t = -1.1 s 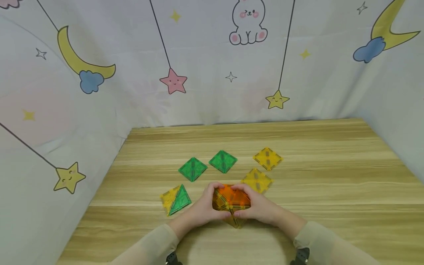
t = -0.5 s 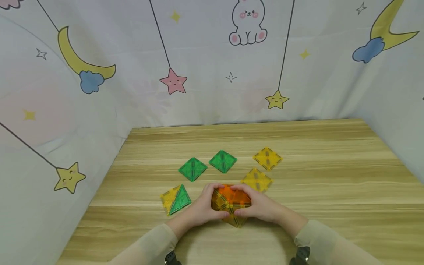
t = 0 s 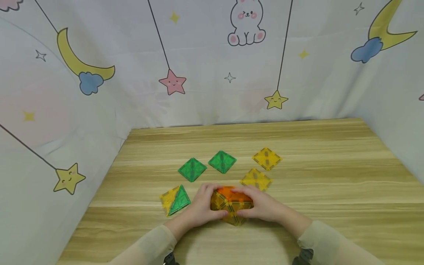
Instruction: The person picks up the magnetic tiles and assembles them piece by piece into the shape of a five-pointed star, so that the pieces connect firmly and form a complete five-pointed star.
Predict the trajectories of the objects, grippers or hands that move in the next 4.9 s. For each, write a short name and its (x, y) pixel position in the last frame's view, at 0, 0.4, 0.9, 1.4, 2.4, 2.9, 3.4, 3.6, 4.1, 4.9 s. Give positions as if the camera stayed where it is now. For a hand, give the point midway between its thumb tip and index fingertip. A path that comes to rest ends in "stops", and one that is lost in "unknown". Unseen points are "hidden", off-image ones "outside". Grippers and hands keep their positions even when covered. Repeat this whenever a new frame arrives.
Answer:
orange and yellow pentagonal magnetic tile structure: (231, 204) (231, 207) (230, 209) (230, 210) (230, 212) stops
yellow diamond-shaped magnetic tile pair: (256, 180) (256, 180) (256, 180) (256, 180) (256, 180) (254, 181) (252, 183) (252, 183) (250, 183) (246, 181)
left hand: (221, 198) (222, 203) (222, 205) (222, 206) (222, 208) (225, 185) (232, 178) (234, 179) (238, 180) (238, 180)
right hand: (230, 200) (232, 205) (233, 204) (232, 205) (234, 207) (243, 189) (251, 182) (254, 182) (249, 182) (248, 172)

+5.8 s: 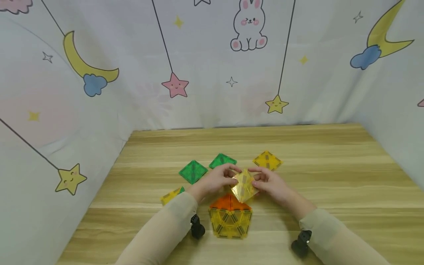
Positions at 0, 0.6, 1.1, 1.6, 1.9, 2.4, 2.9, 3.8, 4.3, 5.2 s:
yellow diamond-shaped magnetic tile pair: (244, 185) (244, 189) (242, 193) (243, 196) (243, 196) (244, 197) (244, 198) (244, 198) stops
yellow diamond-shaped magnetic tile pair: (267, 161) (267, 161) (267, 161) (267, 161) (267, 161) (267, 161) (267, 161) (267, 161) (262, 170) (257, 172)
left hand: (236, 175) (235, 176) (236, 179) (238, 184) (237, 185) (237, 186) (238, 186) (239, 187) (239, 188) (241, 173)
right hand: (245, 175) (245, 178) (243, 182) (244, 183) (243, 183) (244, 184) (245, 184) (260, 169) (259, 178) (256, 170)

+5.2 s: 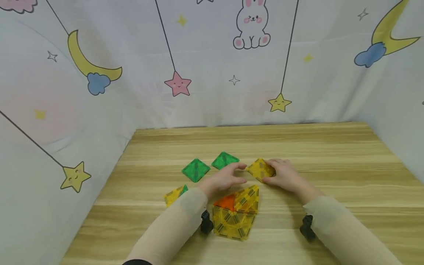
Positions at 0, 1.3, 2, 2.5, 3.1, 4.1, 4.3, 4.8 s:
yellow diamond-shaped magnetic tile pair: (260, 170) (254, 172) (252, 172) (248, 165) (235, 176) (227, 191) (227, 193) (225, 196)
left hand: (244, 172) (243, 169) (243, 169) (238, 156) (231, 161) (222, 178) (221, 179) (220, 182)
right hand: (259, 168) (255, 170) (255, 163) (252, 158) (240, 167) (229, 180) (228, 182) (230, 184)

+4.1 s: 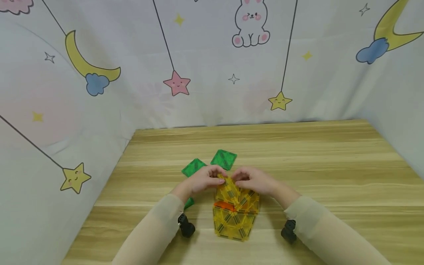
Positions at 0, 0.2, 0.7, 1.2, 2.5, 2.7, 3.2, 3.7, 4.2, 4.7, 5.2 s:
orange and yellow pentagonal magnetic tile structure: (235, 217) (235, 217) (235, 217) (238, 216) (243, 213) (243, 213) (245, 211) (246, 208) (248, 206) (251, 208) (251, 210)
yellow diamond-shaped magnetic tile pair: (248, 201) (248, 201) (248, 201) (253, 201) (258, 199) (259, 199) (262, 200) (266, 205) (268, 208) (271, 215) (270, 218)
yellow diamond-shaped magnetic tile pair: (227, 191) (227, 193) (225, 196) (229, 193) (235, 189) (235, 189) (240, 186) (247, 185) (252, 185) (259, 189) (262, 192)
right hand: (229, 180) (228, 182) (230, 184) (232, 183) (231, 178) (231, 178) (237, 175) (245, 174) (251, 174) (260, 177) (263, 179)

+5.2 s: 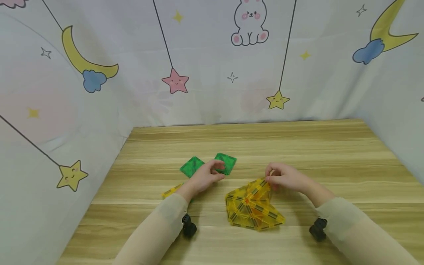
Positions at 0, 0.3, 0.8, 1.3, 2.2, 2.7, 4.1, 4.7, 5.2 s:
green diamond-shaped magnetic tile pair: (225, 163) (224, 164) (229, 165) (231, 166) (241, 170) (240, 169) (238, 169) (236, 167) (234, 167)
right hand: (261, 177) (260, 172) (251, 165) (249, 165) (250, 164) (245, 167) (239, 162) stops

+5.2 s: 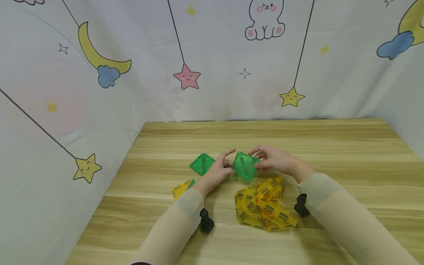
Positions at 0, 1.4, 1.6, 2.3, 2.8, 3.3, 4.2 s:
green diamond-shaped magnetic tile pair: (245, 166) (244, 182) stops
left hand: (231, 159) (237, 168) (237, 169) (240, 173) (238, 171) stops
right hand: (247, 160) (245, 170) (244, 171) (245, 173) (241, 174) (237, 172) (236, 172)

